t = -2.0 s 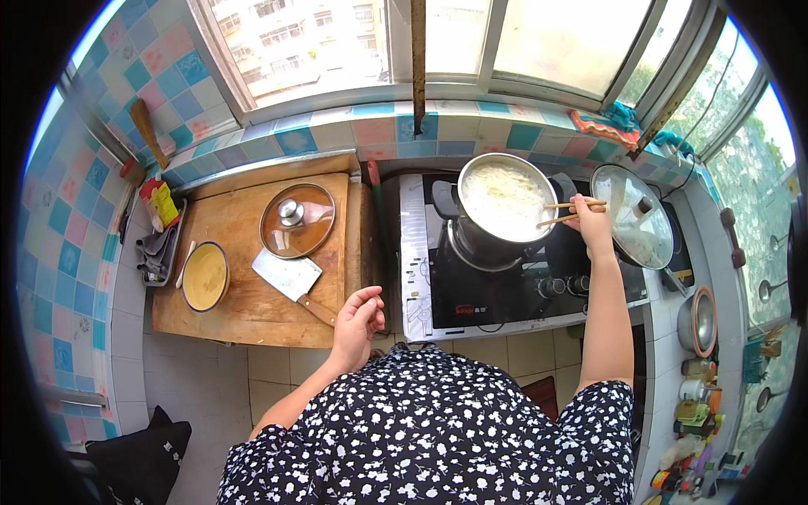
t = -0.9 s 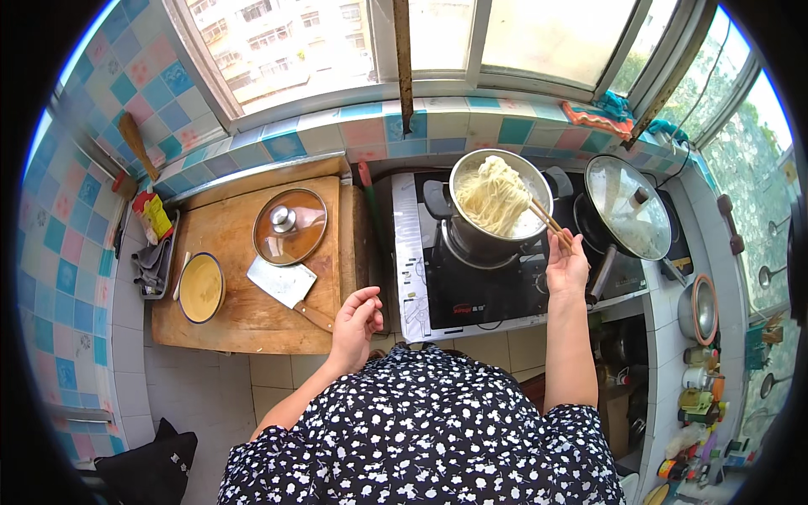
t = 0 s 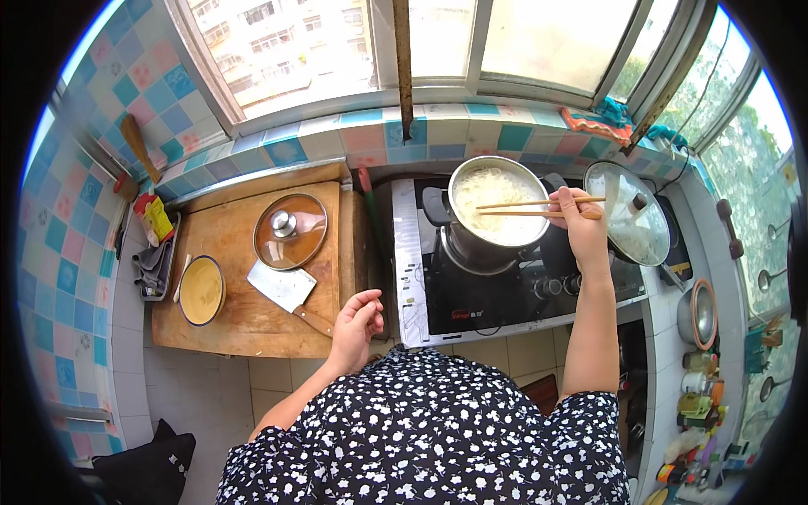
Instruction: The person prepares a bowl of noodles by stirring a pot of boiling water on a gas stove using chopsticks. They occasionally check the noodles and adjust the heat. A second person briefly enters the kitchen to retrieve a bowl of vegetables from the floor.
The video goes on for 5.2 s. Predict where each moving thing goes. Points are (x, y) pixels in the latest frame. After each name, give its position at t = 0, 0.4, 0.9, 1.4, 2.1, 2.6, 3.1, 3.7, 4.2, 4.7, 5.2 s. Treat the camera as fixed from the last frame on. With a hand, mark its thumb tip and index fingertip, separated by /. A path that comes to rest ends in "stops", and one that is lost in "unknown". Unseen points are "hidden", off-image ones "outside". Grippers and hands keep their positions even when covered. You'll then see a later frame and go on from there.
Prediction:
pair of wooden chopsticks: (540, 208) (551, 207) (543, 206) (541, 246) (550, 222) (556, 216) (532, 211) (556, 231) (548, 208) (532, 214) (528, 209)
right hand: (558, 188)/(547, 197) (556, 194)/(557, 198) (550, 190)/(539, 198) (562, 237)/(546, 240) (578, 212)/(565, 216) (561, 201)/(553, 208) (541, 199)/(530, 204) (582, 237)/(565, 234) (562, 202)/(555, 206) stops

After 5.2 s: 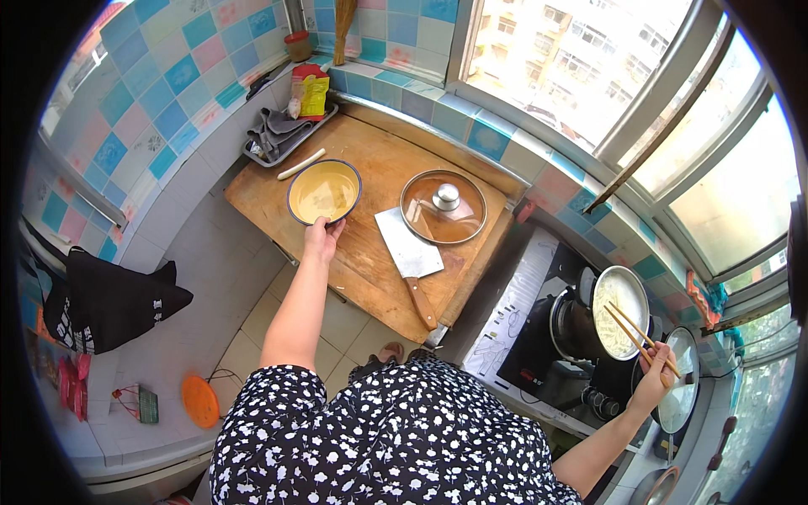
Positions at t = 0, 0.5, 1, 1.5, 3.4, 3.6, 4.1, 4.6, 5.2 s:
pair of wooden chopsticks: (641, 338) (636, 361) (647, 383) (645, 398) (638, 351) (642, 366) (639, 370) (619, 363) (644, 332)
yellow enamel bowl with blue rim: (324, 193) (403, 205) (571, 259) (627, 288) (369, 200) (349, 199) (363, 207) stops
left hand: (329, 218)/(328, 207) (377, 235)/(388, 225) (521, 268)/(530, 256) (589, 280)/(591, 276) (354, 224)/(356, 213) (335, 222)/(338, 212) (347, 240)/(354, 238) (475, 310)/(482, 305) (496, 323)/(502, 318)
right hand: (668, 347)/(656, 346) (660, 369)/(648, 366) (662, 394)/(654, 387) (657, 409)/(650, 403) (664, 375)/(656, 367) (666, 385)/(658, 377) (653, 365)/(644, 363) (633, 366)/(625, 361) (655, 329)/(646, 332)

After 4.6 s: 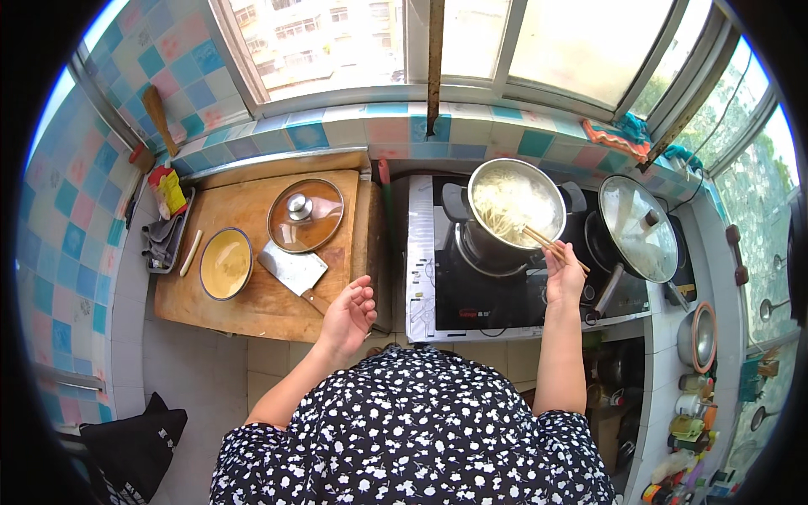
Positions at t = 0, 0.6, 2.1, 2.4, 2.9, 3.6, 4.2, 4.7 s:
pair of wooden chopsticks: (553, 249) (551, 206) (559, 247) (560, 240) (577, 228) (551, 212) (568, 238) (542, 212)
left hand: (359, 288)/(366, 280) (385, 288)/(392, 280) (382, 295)/(389, 288) stops
right hand: (571, 243)/(559, 242) (560, 195)/(555, 204) (579, 238)/(563, 241) (590, 250)/(572, 248) (602, 220)/(590, 225) (559, 196)/(549, 206) (597, 241)/(580, 239) (554, 207)/(551, 213)

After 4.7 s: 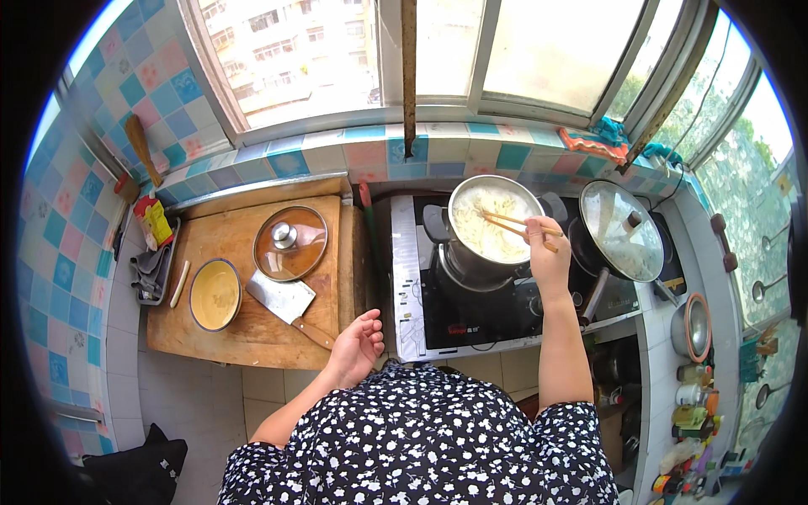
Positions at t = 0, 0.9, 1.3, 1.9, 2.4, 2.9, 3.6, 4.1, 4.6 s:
pair of wooden chopsticks: (521, 226) (536, 227) (535, 208) (571, 225) (544, 212) (531, 201) (553, 229) (553, 218) (541, 229)
right hand: (533, 220)/(530, 226) (555, 215)/(541, 220) (545, 197)/(541, 203) (581, 204)/(576, 212) (555, 201)/(545, 205) (557, 183)/(545, 193) (563, 208)/(554, 218) (583, 208)/(567, 212) (552, 217)/(551, 222)

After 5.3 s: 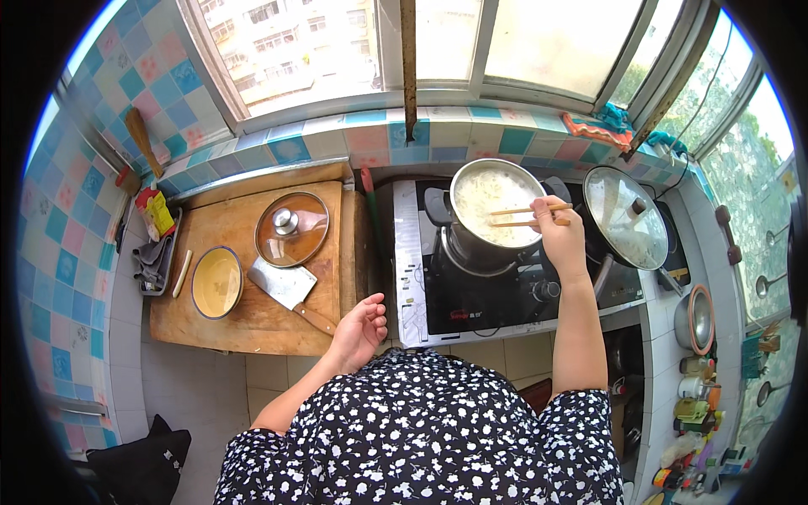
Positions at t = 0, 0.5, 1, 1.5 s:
pair of wooden chopsticks: (530, 216) (547, 215) (542, 202) (549, 226)
right hand: (540, 200)/(536, 208) (563, 200)/(550, 208) (553, 189)/(544, 196) (565, 204)/(554, 217)

